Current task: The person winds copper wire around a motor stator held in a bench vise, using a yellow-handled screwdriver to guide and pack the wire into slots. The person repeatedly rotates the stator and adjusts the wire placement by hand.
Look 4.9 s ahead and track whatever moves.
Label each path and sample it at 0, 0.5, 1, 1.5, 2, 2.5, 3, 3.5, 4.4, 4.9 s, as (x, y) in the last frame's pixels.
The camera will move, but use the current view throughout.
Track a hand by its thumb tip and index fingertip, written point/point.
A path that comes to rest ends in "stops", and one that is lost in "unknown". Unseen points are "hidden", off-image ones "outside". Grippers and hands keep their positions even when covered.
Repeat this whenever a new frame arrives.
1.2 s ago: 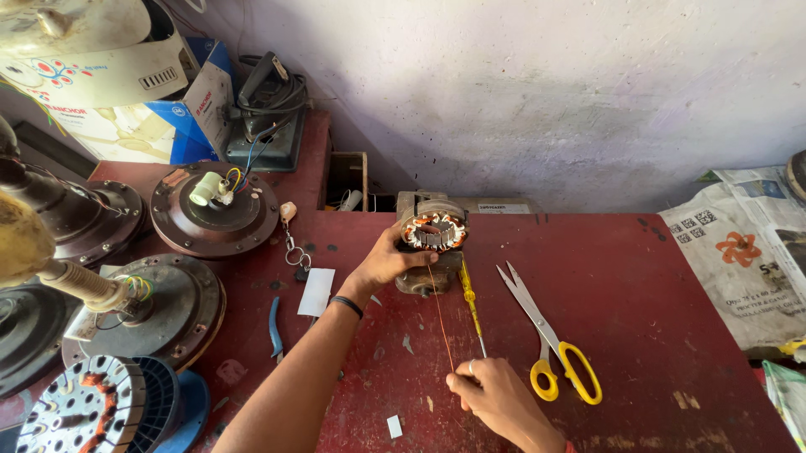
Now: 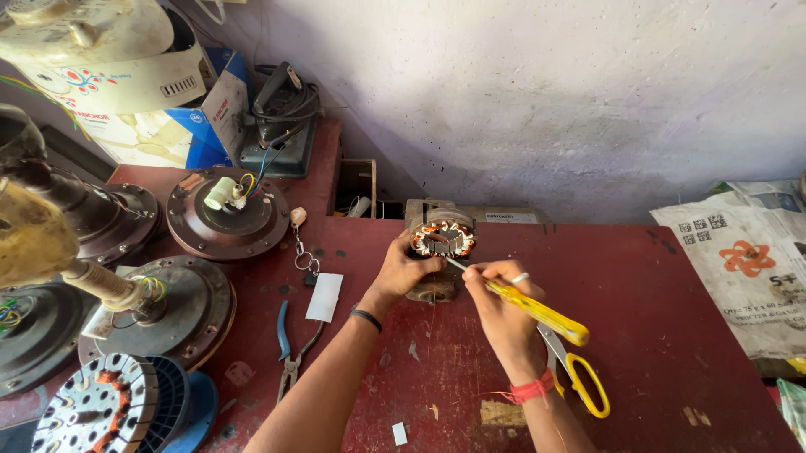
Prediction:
yellow-handled screwdriver: (514, 297) (509, 308) (480, 321) (461, 321) (471, 322) (460, 320) (482, 323) (482, 311) (462, 320) (446, 317)
right hand: (471, 271)/(481, 274) (470, 274)/(479, 281) (454, 281)/(466, 286) (447, 275)/(457, 288) (451, 282)/(462, 288) (446, 272)/(458, 287) (453, 284)/(464, 293) (449, 276)/(460, 282) (439, 280)/(450, 288) (428, 281)/(437, 287)

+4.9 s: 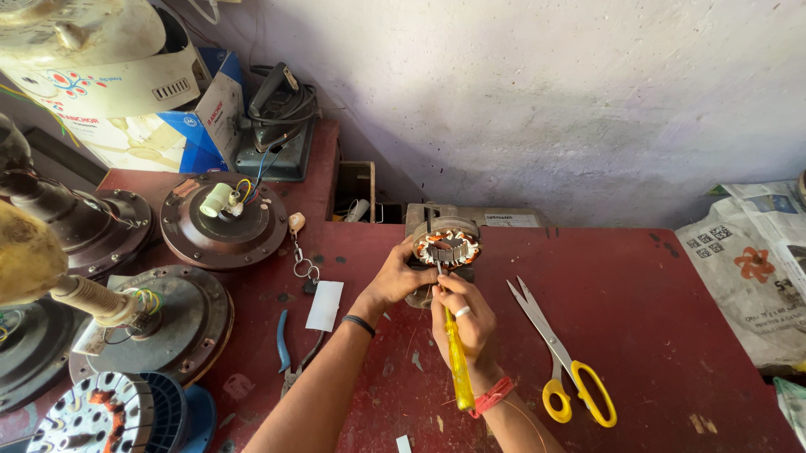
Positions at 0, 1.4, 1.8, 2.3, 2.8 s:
yellow-handled screwdriver: (451, 327) (517, 320) (485, 308) (478, 312) (472, 320)
left hand: (442, 275)/(447, 251) (447, 272)/(445, 249) (449, 281)/(444, 243) (448, 280)/(423, 240) (428, 271)/(412, 242)
right hand: (432, 290)/(442, 297) (484, 289)/(491, 296) (473, 302)/(483, 293) stops

